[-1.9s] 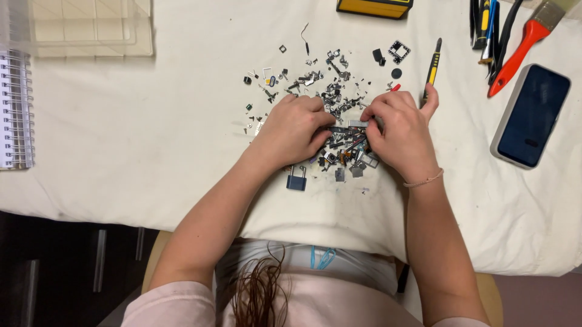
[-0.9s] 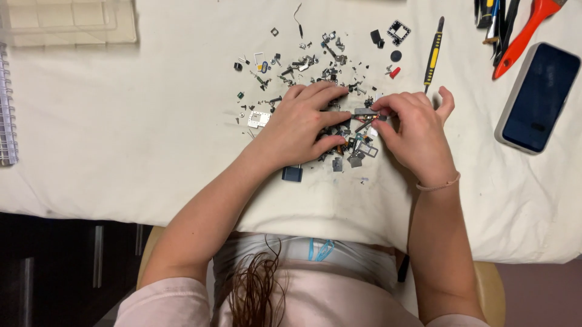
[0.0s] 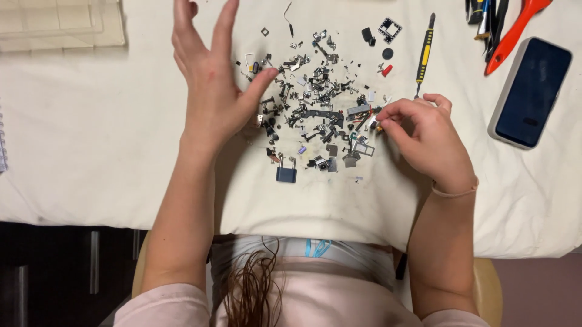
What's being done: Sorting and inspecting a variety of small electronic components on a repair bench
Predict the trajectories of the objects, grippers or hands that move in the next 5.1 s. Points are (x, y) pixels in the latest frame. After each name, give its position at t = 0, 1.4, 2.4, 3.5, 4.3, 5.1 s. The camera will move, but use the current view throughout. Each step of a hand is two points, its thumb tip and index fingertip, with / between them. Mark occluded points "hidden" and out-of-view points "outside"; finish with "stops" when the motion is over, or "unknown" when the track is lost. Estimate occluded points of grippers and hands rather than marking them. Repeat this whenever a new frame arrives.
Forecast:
small dark metal component: hidden (341, 116) (337, 112) (342, 115) (376, 71) (410, 39)
left hand: (277, 64)/(237, 3) (333, 123)/(336, 106) (331, 112)/(334, 108) (338, 115)/(337, 115) (299, 79)/(298, 69) (344, 154)/(350, 103)
right hand: (385, 120)/(380, 123) (356, 114)/(349, 103) (352, 121)/(361, 110) (346, 117)/(346, 114) (375, 80)/(379, 73) (380, 65)/(376, 60)

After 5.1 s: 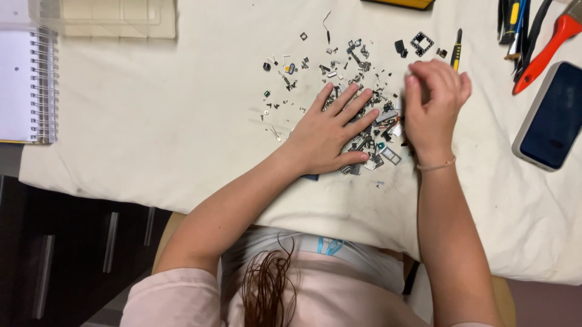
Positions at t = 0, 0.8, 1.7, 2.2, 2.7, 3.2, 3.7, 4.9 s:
pile of small electronic parts: (355, 114) (348, 121) (357, 115) (351, 114) (337, 112) stops
long black circuit board: hidden (346, 129) (356, 133) (356, 133) (356, 133) (356, 133) (356, 133) (360, 138)
left hand: (369, 158)/(379, 111) (310, 111)/(324, 79) (324, 94)/(334, 89) (309, 75)/(320, 62) (272, 54)/(279, 37) (271, 53)/(275, 37) (270, 61)/(264, 67) (287, 124)/(262, 42)
right hand: (412, 77)/(408, 72) (374, 133)/(352, 132) (422, 112)/(410, 107) (393, 103)/(393, 106) (375, 109)/(361, 97) (370, 101)/(369, 105) (389, 104)/(387, 102) (369, 134)/(396, 82)

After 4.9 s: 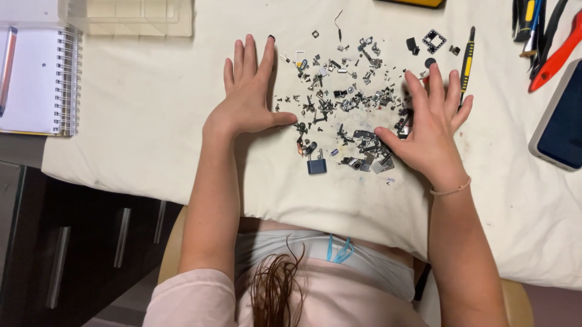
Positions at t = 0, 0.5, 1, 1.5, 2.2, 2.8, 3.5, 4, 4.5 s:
black curved tweezers: (539, 38) (539, 38) (539, 38) (549, 19) outside outside (403, 38) (474, 39) (465, 47)
left hand: (294, 121)/(270, 40) (344, 139)/(347, 79) (307, 66)/(291, 32) (350, 182)/(344, 129) (334, 105)/(320, 58) (243, 7)/(258, 3) (364, 81)/(376, 103) outside/(258, 19) outside/(257, 19)
right hand: (376, 131)/(404, 78) (361, 138)/(361, 123) (455, 94)/(471, 85) (527, 61)/(529, 55) outside outside (426, 42)/(386, 31) (486, 47)/(477, 47) (474, 53)/(469, 54)

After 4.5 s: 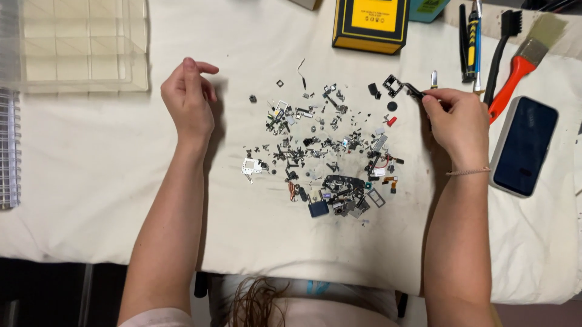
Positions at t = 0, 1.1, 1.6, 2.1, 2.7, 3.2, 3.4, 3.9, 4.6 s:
black curved tweezers: (420, 95) (280, 59) (296, 90) (307, 102) (270, 157) stops
black square frame part: (393, 85) (253, 60) stops
silver metal shield plate: (252, 166) (252, 166) (252, 166) (252, 166) (252, 166) (252, 166) (252, 166) (250, 169) (255, 153)
right hand: (429, 97)/(425, 96) (291, 59)/(290, 58) (312, 93)/(304, 87) (317, 102)/(310, 98) (280, 155)/(274, 155) (281, 153)/(277, 151) (282, 154)/(277, 153) (279, 155)/(276, 153) (284, 151)/(283, 149)

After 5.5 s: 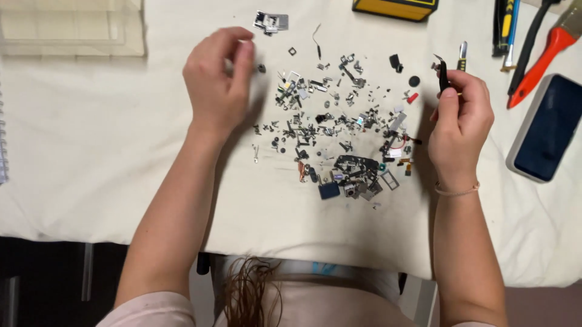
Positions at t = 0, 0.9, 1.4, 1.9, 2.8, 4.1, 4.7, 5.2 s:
black curved tweezers: (443, 76) (413, 142) (422, 192) (423, 191) (238, 47) (409, 205) (406, 205) (399, 202)
SIM card tray: (389, 180) (389, 180) (389, 179) (388, 176) (218, 50) (213, 58) stops
pile of small electronic parts: (335, 129) (347, 129) (330, 123) stops
long black circuit board: (356, 163) (355, 141) (343, 138) stops
left hand: (245, 44)/(253, 41) (353, 135)/(342, 78) (329, 124)/(327, 123) (136, 22)/(185, 47) (85, 17)/(154, 34) (99, 28)/(163, 44) (97, 22)/(159, 48) (92, 21)/(157, 45)
right hand: (453, 89)/(445, 77) (391, 146)/(411, 151) (419, 191)/(408, 181) (417, 187)/(409, 186) (245, 45)/(244, 49) (401, 204)/(389, 198) (397, 202)/(388, 198) (406, 204)/(399, 199)

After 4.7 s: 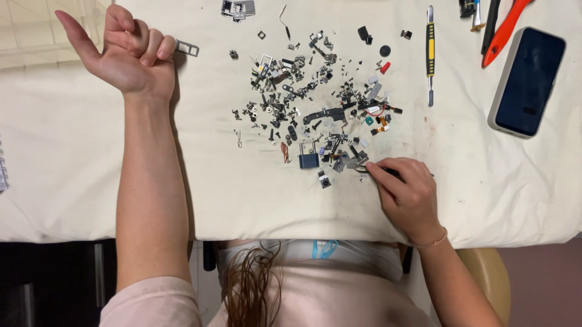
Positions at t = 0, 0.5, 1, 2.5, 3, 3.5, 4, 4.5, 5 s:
black curved tweezers: (387, 171) (379, 167) (311, 50) (383, 174) (397, 152) (266, 11) (377, 152) (371, 169) (370, 170)
perforated metal bracket: (360, 159) (359, 165) (291, 50) (234, 12) (234, 12) hidden hidden hidden hidden
rectangular metal cover plate: (351, 163) hidden hidden (355, 168) (360, 145) (232, 14) stops
left hand: (61, 17)/(126, 40) (55, 16)/(124, 37) (53, 25)/(120, 29) (61, 23)/(127, 41) (54, 16)/(122, 37) (55, 13)/(122, 36) (57, 19)/(125, 38) (63, 28)/(128, 47) (63, 27)/(128, 45)
right hand: (378, 169)/(369, 165) (386, 169)/(379, 165) (320, 57)/(312, 46) (377, 169)/(375, 167) (389, 147)/(387, 147) (265, 8)/(263, 15) (370, 147)/(368, 138) (359, 168)/(355, 163) (362, 168)/(358, 164)

